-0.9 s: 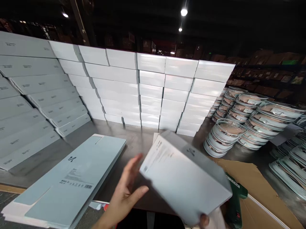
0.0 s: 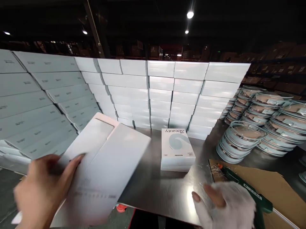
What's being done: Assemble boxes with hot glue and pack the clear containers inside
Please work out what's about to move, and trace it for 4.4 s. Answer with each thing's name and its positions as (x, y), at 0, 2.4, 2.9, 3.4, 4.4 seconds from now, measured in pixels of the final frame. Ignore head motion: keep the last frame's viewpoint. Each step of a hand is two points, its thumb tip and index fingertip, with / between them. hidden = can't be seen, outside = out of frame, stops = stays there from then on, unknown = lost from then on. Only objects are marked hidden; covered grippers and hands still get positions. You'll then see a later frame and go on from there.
pale blue beauty box: hidden (181, 211) (186, 211) (185, 218) outside
green hot glue gun: (249, 193) (284, 228) hidden hidden (266, 218)
right hand: (196, 190)/(200, 190) outside/(232, 212) unknown

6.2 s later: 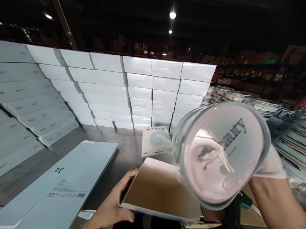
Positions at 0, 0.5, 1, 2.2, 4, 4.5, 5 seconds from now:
pale blue beauty box: hidden hidden (148, 189) (150, 190) (160, 177) (154, 187) (155, 185)
green hot glue gun: (238, 205) (238, 205) (238, 205) (238, 205) (198, 183) (221, 179) (214, 179)
bunch of clear oval containers: hidden (180, 185) (151, 185) hidden hidden hidden hidden

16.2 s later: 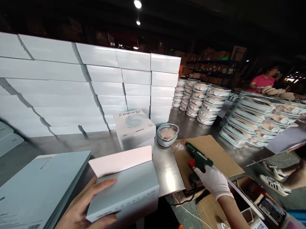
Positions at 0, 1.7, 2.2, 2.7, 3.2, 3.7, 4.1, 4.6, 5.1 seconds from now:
pale blue beauty box: hidden (137, 179) (136, 183) (131, 189) (117, 195) (133, 110) (136, 113) stops
pale blue beauty box: (38, 191) (38, 191) (38, 191) (38, 191) (38, 191) (38, 191) (15, 210) outside (116, 203)
green hot glue gun: (200, 160) (199, 161) (189, 159) (189, 167) stops
right hand: (197, 165)/(203, 172) (194, 165)/(188, 167) (188, 163)/(190, 150) (155, 197)/(144, 173) (151, 184)/(151, 158) (144, 131)/(142, 112) (145, 147)/(140, 128) (130, 220)/(126, 201) (156, 192)/(157, 167)

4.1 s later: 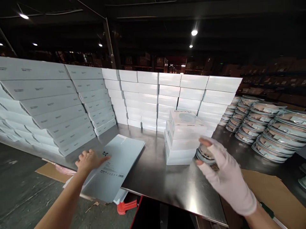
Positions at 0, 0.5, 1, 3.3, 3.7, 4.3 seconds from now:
pale blue beauty box: (112, 165) (151, 205) (174, 192) (183, 205) (182, 211) (183, 217)
green hot glue gun: (249, 198) (249, 198) (249, 198) (225, 227) (235, 220) (254, 206)
right hand: (199, 158)/(199, 141) (179, 215)/(177, 197) (207, 204)/(212, 179) outside unknown

